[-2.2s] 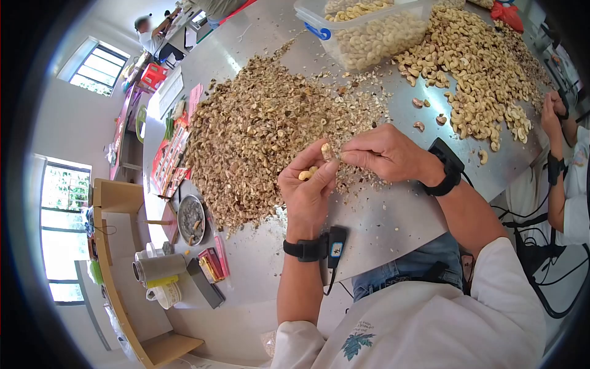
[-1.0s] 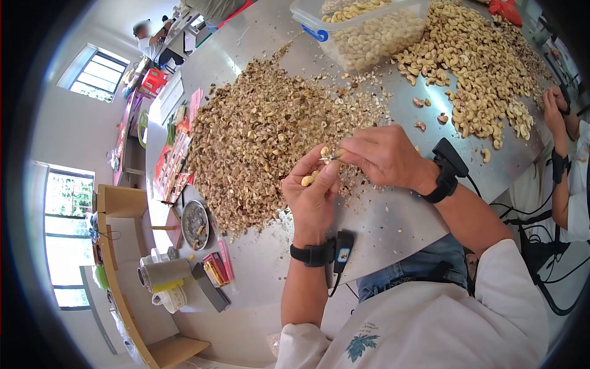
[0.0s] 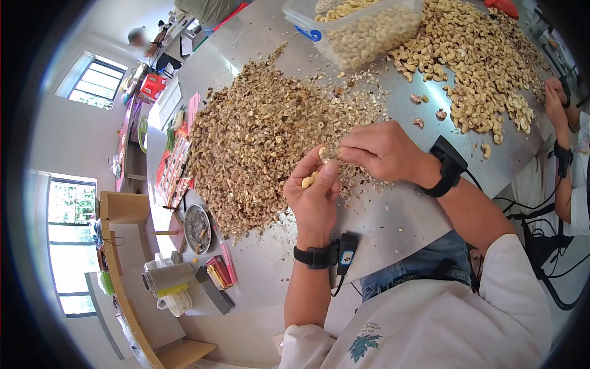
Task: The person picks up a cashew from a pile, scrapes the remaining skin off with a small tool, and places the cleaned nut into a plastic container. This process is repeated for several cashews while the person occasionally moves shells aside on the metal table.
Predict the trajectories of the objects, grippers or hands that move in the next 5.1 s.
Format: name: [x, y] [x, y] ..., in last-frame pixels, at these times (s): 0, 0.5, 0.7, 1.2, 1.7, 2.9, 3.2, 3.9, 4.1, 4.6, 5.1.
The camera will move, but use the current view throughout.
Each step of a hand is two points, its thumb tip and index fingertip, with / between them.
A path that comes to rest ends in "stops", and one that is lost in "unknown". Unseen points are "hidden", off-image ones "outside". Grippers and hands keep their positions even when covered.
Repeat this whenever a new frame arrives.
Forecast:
small wooden-handled scraping knife: [341, 151] [340, 147] [340, 149] [340, 145] [355, 140] [345, 148] [348, 152] stops
pale cashew with bits of skin: [324, 153] [319, 151] [321, 152] [319, 150] [338, 158] [332, 155] [329, 157] stops
left hand: [328, 163]/[322, 145] [324, 161]/[320, 142] [325, 163]/[320, 145] [319, 160]/[318, 146] [342, 162]/[342, 146] [339, 165]/[329, 144] [334, 166]/[325, 144] [330, 166]/[321, 144] stops
right hand: [346, 156]/[347, 148] [342, 156]/[344, 150] [344, 159]/[347, 156] [342, 154]/[348, 141] [343, 153]/[342, 151] [345, 154]/[345, 155] [354, 160]/[350, 153] [354, 162]/[355, 159] [354, 164]/[356, 162] [352, 159]/[353, 153] [352, 161]/[356, 158]

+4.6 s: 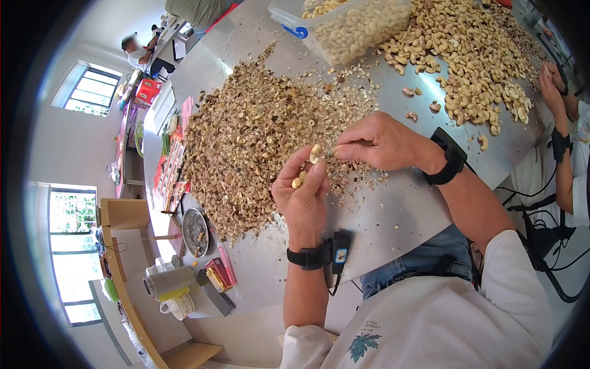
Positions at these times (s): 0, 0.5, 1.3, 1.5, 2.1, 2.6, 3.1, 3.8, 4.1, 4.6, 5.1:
small wooden-handled scraping knife: [336, 150] [335, 152] [331, 147] [331, 146] [332, 149] [332, 152] [331, 150] [332, 140] [339, 136] [343, 136] [338, 143]
left hand: [319, 164]/[309, 145] [317, 164]/[308, 146] [307, 159]/[306, 148] [307, 159]/[306, 148] [307, 161]/[306, 147] [308, 162]/[310, 153] [309, 163]/[307, 156] [310, 163]/[308, 156] [320, 163]/[314, 156] [320, 162]/[318, 145] [326, 163]/[317, 144]
right hand: [342, 157]/[343, 150] [342, 159]/[347, 156] [330, 156]/[340, 149] [330, 152]/[340, 145] [333, 158]/[344, 154] [334, 159]/[342, 154] [334, 159]/[339, 152] [335, 150]/[338, 141] [330, 145]/[334, 148] [330, 152]/[333, 151] [329, 155]/[335, 165]

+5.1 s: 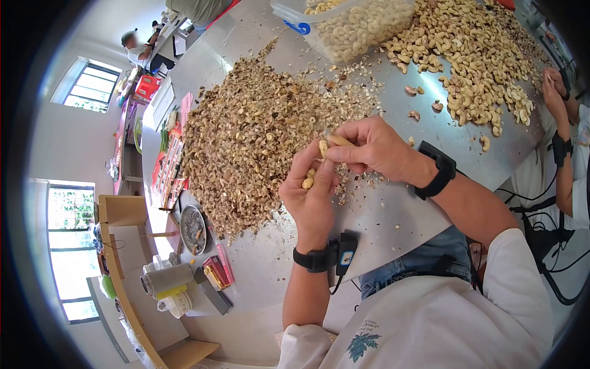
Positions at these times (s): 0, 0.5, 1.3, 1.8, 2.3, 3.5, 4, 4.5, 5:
small wooden-handled scraping knife: [340, 140] [334, 147] [341, 134] [346, 131] [345, 133] [330, 150] [332, 139] [332, 147] [333, 141]
pale cashew with bits of skin: [324, 148] [312, 152] [325, 153] [337, 153] [336, 158] [314, 151] stops
handful of peeled cashews: [309, 180] [299, 179] [305, 179] [319, 179] [309, 180] [293, 179] stops
left hand: [327, 161]/[318, 141] [320, 161]/[314, 154] [331, 162]/[330, 156] [344, 163]/[344, 154] [335, 170]/[335, 147] [316, 160]/[311, 147] [318, 159]/[309, 148] [320, 159]/[310, 148] [320, 159]/[313, 146]
right hand: [330, 153]/[337, 163] [336, 157]/[343, 151] [335, 143]/[337, 144] [337, 143]/[340, 151] [339, 146]/[335, 147] [338, 156]/[338, 148] [338, 150]/[340, 145] [337, 153]/[340, 149] [339, 147]/[342, 142]

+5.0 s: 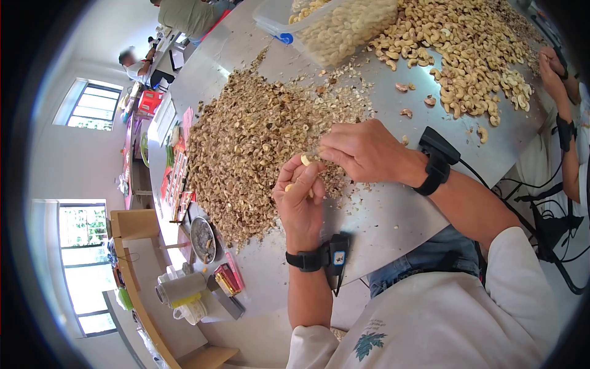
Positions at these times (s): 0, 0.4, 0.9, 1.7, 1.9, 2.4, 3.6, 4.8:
small wooden-handled scraping knife: [322, 149] [320, 156] [323, 143] [320, 160] [320, 158] [323, 160] [329, 141] [341, 142]
pale cashew with bits of skin: [305, 160] [305, 160] [303, 158] [303, 165] [303, 166] [302, 165] [295, 167] [314, 155]
left hand: [311, 167]/[304, 155] [309, 167]/[302, 155] [301, 165]/[305, 155] [291, 167]/[298, 159] [291, 166]/[299, 160] [289, 167]/[297, 157] [284, 170]/[289, 154] [313, 166]/[312, 150]
right hand: [328, 154]/[331, 149] [328, 162]/[333, 156] [329, 150]/[331, 144] [328, 167]/[329, 160] [326, 165]/[325, 156] [327, 167]/[332, 163] [325, 149]/[334, 148] [325, 159]/[327, 152]

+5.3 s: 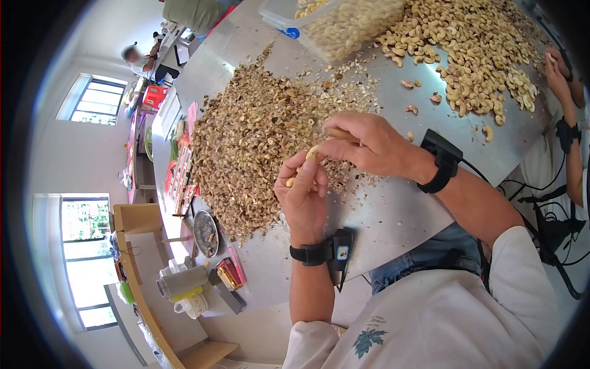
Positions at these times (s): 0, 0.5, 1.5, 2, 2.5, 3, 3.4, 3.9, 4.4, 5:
small wooden-handled scraping knife: [340, 134] [320, 147] [323, 152] [325, 153] [327, 148] [320, 152] [325, 149] [325, 138] [324, 149] [375, 107]
handful of peeled cashews: [295, 183] [295, 184] [296, 185] [303, 186] [303, 185] [306, 186] [307, 185] [307, 186] [307, 185] [306, 181]
left hand: [307, 163]/[308, 151] [298, 160]/[303, 152] [298, 160]/[302, 154] [299, 159]/[304, 157] [296, 159]/[300, 160] [299, 159]/[307, 159] [301, 159]/[309, 159] [301, 160]/[310, 161] [302, 162]/[306, 159] [293, 166]/[302, 153]
right hand: [330, 148]/[338, 142] [334, 156]/[313, 137] [335, 156]/[317, 145] [331, 158]/[317, 151] [328, 157]/[314, 145] [333, 159]/[315, 144] [328, 159]/[314, 143] [332, 152]/[321, 133] [333, 156]/[323, 141] [416, 59]/[419, 59]

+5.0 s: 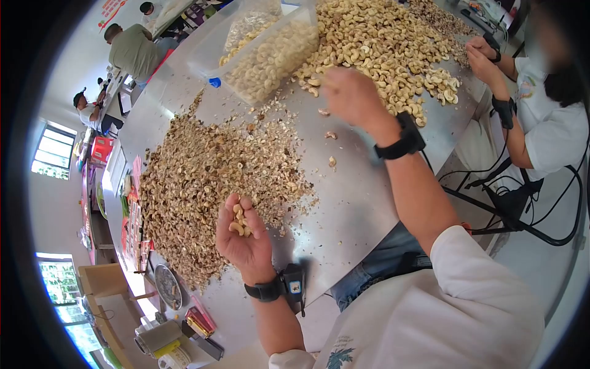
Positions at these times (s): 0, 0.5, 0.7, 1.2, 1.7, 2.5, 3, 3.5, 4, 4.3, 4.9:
small wooden-handled scraping knife: [292, 141] [325, 106] [334, 122] [303, 134] [322, 133] [283, 157] [248, 177] [267, 168] [267, 173] [269, 169] [271, 169]
handful of peeled cashews: [240, 221] [243, 226] [242, 226] [266, 226] [148, 187] hidden hidden hidden hidden hidden hidden
cashew with reddish-brown skin: [331, 136] [331, 136] [322, 139] [292, 151] [304, 144] [264, 176] [240, 189] [248, 185] [257, 187] [254, 185] [248, 187]
left hand: [226, 209]/[231, 196] [233, 210]/[232, 199] [233, 206]/[235, 197] [249, 201]/[266, 196] [145, 151]/[143, 125] [278, 187]/[261, 164] [241, 197]/[236, 183] [247, 195]/[242, 180] [261, 197]/[254, 182] [255, 194]/[252, 179] [245, 194]/[242, 182]
right hand: [324, 87]/[328, 87] [321, 119]/[326, 112] [332, 137]/[333, 128] [295, 150]/[285, 145] [312, 149]/[306, 143] [268, 172]/[270, 169] [245, 172]/[253, 184] [258, 182]/[272, 182] [261, 188]/[265, 191] [261, 181]/[265, 182] [260, 183]/[271, 183]

